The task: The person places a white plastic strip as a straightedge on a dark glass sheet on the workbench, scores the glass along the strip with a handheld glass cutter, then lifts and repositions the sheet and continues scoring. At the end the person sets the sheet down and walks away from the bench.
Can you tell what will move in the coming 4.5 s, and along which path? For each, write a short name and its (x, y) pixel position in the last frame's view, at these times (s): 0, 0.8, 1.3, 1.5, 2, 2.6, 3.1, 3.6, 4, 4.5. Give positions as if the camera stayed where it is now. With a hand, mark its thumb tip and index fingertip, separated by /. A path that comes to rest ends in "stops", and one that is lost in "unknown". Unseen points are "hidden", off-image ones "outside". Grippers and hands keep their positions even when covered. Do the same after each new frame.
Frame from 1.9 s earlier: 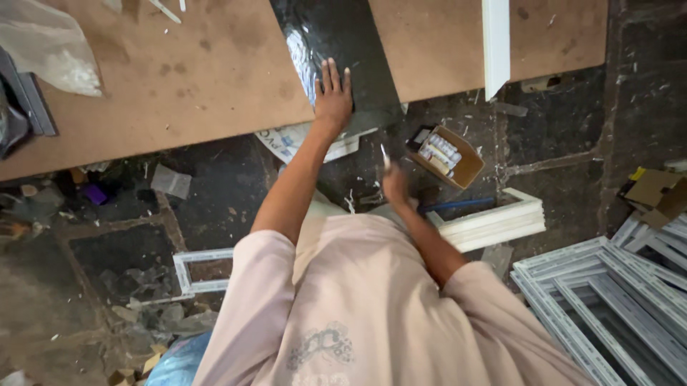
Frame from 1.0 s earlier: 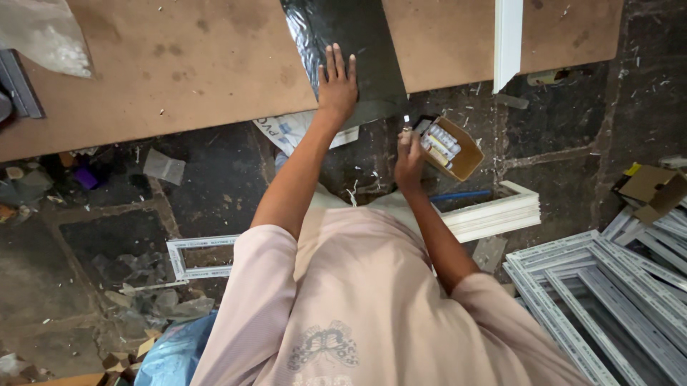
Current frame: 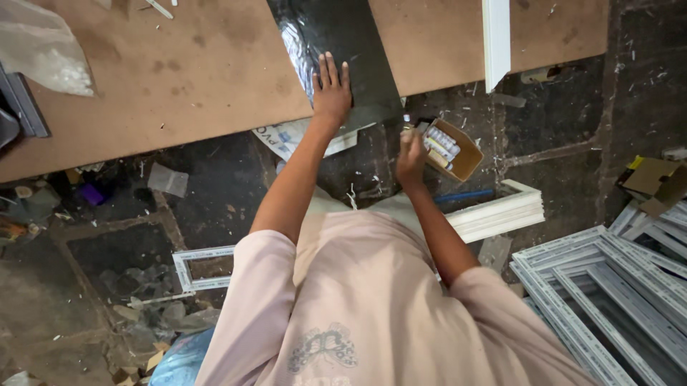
dark glass sheet: (333, 45) (332, 41) (331, 38) (332, 38) (334, 41) (331, 30) (331, 26) (324, 17) (330, 29) (329, 25)
handheld glass cutter: (407, 132) (402, 149) (401, 149) (408, 130) (393, 133) (393, 155) (402, 157) (412, 160) (425, 119) (421, 152)
left hand: (348, 84)/(346, 54) (348, 83)/(347, 52) (351, 81)/(349, 47) (350, 79)/(349, 49) (353, 90)/(347, 54) (349, 80)/(348, 48) (349, 81)/(349, 49) (349, 78)/(350, 48) (345, 90)/(345, 53) (350, 94)/(351, 39)
right hand: (400, 136)/(399, 137) (398, 150)/(399, 148) (398, 142)/(398, 146) (402, 133)/(405, 128) (389, 136)/(390, 140) (392, 150)/(396, 145) (400, 153)/(403, 144) (410, 153)/(410, 144) (424, 120)/(420, 120) (419, 151)/(412, 155)

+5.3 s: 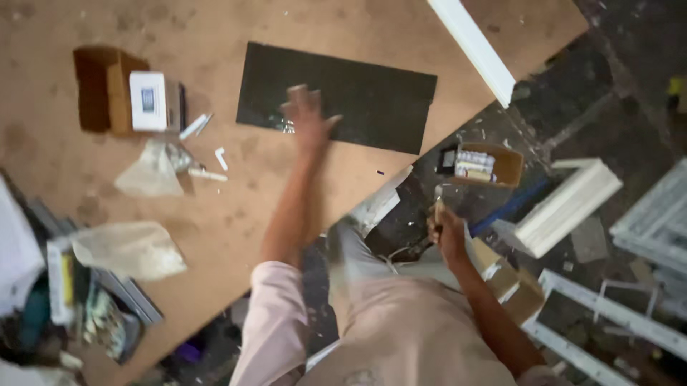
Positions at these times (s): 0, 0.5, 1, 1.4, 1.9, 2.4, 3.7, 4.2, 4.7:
dark glass sheet: (336, 98) (335, 118) (331, 134) (335, 142) (336, 142) (336, 140) (328, 138) stops
handheld glass cutter: (439, 208) (428, 223) (459, 251) (436, 225) (386, 200) (362, 219) (365, 132) stops
left hand: (343, 114)/(314, 82) (323, 154)/(296, 127) (323, 175)/(293, 154) (333, 190)/(301, 170) (338, 207)/(312, 179) (334, 212)/(312, 178) (325, 312)/(323, 306) (324, 314)/(324, 308) (325, 318)/(327, 314)
right hand: (441, 208)/(431, 211) (432, 226)/(422, 231) (462, 249)/(453, 253) (441, 223)/(429, 224) (394, 194)/(379, 203) (370, 212)/(355, 220) (357, 137)/(362, 110) stops

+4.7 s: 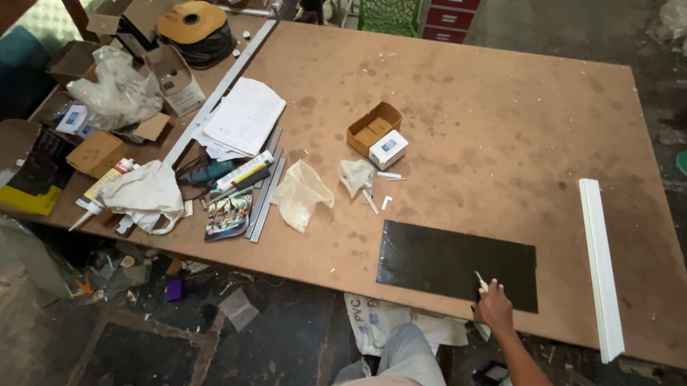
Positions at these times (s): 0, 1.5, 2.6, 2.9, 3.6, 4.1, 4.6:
dark glass sheet: (457, 265) (457, 275) (457, 275) (463, 276) (468, 273) (460, 277) (457, 316)
handheld glass cutter: (483, 284) (595, 377) (575, 349) (580, 342) (589, 341) outside outside
white plastic strip: (600, 266) (600, 266) (583, 260) (577, 258) (563, 255) (588, 257) (588, 257)
left hand: (328, 379)/(327, 378) (482, 312)/(483, 289) (520, 325)/(512, 299) (504, 308)/(493, 291) (511, 315)/(514, 302) (481, 274)/(472, 257) (495, 306)/(486, 284)
right hand: (478, 282)/(493, 272) (578, 366)/(599, 371) (560, 346)/(581, 346) (560, 333)/(582, 339) (563, 330)/(588, 342) (516, 375)/(512, 374) (496, 385)/outside

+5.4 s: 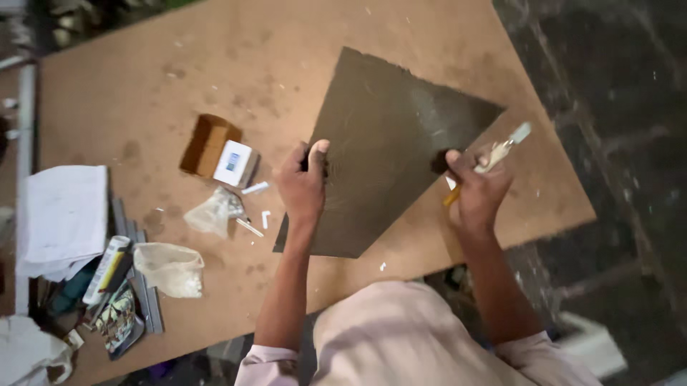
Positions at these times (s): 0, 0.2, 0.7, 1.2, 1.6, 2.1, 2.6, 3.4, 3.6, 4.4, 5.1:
dark glass sheet: (376, 150) (346, 124) (286, 123) (256, 127) (321, 208) (353, 235) (359, 227) stops
handheld glass cutter: (489, 161) (495, 101) (500, 57) (493, 43) (492, 189) (493, 243) (494, 256) (469, 274) (471, 258) (441, 233) (419, 220)
white plastic strip: (451, 183) (451, 183) (451, 183) (451, 183) (451, 183) (454, 179) (454, 195) (403, 215) (401, 214) (397, 205) (397, 201)
left hand: (323, 142)/(318, 166) (265, 137)/(274, 172) (196, 180)/(226, 205) (162, 195)/(204, 204) (334, 155)/(319, 170) (392, 201)/(378, 207) (381, 195)/(373, 188) (417, 236)/(404, 199) (418, 236)/(404, 198) (418, 246)/(406, 204) (412, 239)/(403, 202)
right hand: (453, 159)/(479, 165) (438, 102)/(479, 108) (412, 68)/(476, 77) (404, 61)/(466, 80) (465, 187)/(473, 187) (473, 251)/(495, 240) (470, 261)/(483, 261) (468, 272)/(466, 275) (472, 257)/(465, 250) (442, 233)/(435, 227) (414, 222)/(415, 207)

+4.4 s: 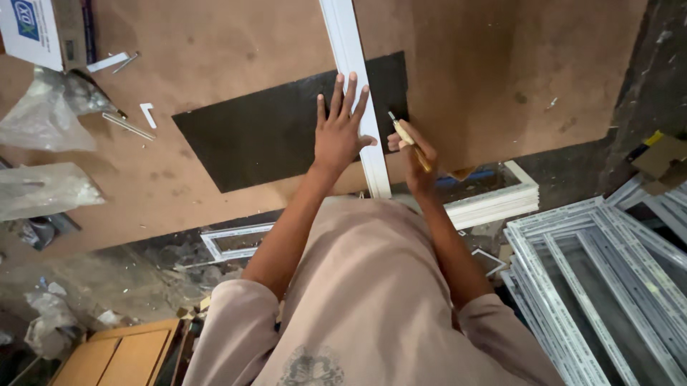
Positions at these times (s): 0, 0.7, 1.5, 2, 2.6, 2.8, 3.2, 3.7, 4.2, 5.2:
dark glass sheet: (295, 123) (295, 123) (295, 123) (295, 123) (295, 123) (295, 123) (295, 123) (295, 125) (305, 168) (305, 159)
handheld glass cutter: (407, 138) (380, 121) (376, 99) (387, 155) (388, 167) (388, 165) (434, 163) (451, 175) (425, 202) (402, 204)
white plastic strip: (353, 86) (351, 75) (352, 76) (352, 75) (354, 87) (355, 87) (412, 79) (479, 189) stops
left hand: (374, 146)/(366, 87) (368, 135)/(362, 85) (375, 141)/(364, 86) (376, 140)/(361, 81) (373, 126)/(357, 67) (372, 123)/(357, 61) (418, 102)/(403, 42) (337, 98)/(307, 67) (352, 174)/(347, 139) (353, 174)/(349, 141)
right hand: (407, 142)/(401, 124) (372, 124)/(377, 100) (370, 97)/(374, 75) (386, 164)/(386, 144) (384, 170)/(386, 154) (385, 168)/(386, 153) (439, 174)/(434, 151) (460, 176)/(447, 163) (442, 190)/(426, 190) (400, 190)/(391, 183)

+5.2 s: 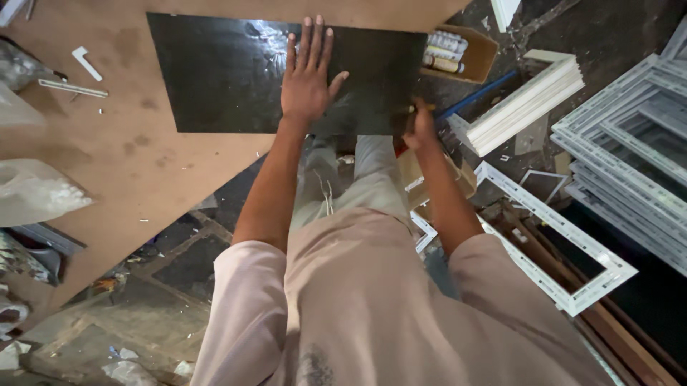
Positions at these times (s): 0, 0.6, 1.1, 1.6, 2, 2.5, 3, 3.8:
dark glass sheet: (288, 77) (284, 77) (270, 72) (270, 70) (272, 70) (270, 75) (276, 76) outside
handheld glass cutter: (421, 107) (417, 114) (407, 121) (405, 139) (418, 147) (466, 160) hidden hidden
left hand: (347, 72)/(326, 27) (345, 70)/(324, 25) (338, 63)/(313, 18) (327, 67)/(300, 22) (325, 65)/(298, 21) (328, 58)/(304, 14) (339, 59)/(318, 18) outside
right hand: (412, 90)/(399, 88) (409, 97)/(391, 99) (426, 105)/(408, 105) (416, 127)/(404, 129) (433, 134)/(415, 135) (480, 149)/(469, 144) (478, 186)/(463, 183) (468, 131)/(456, 124)

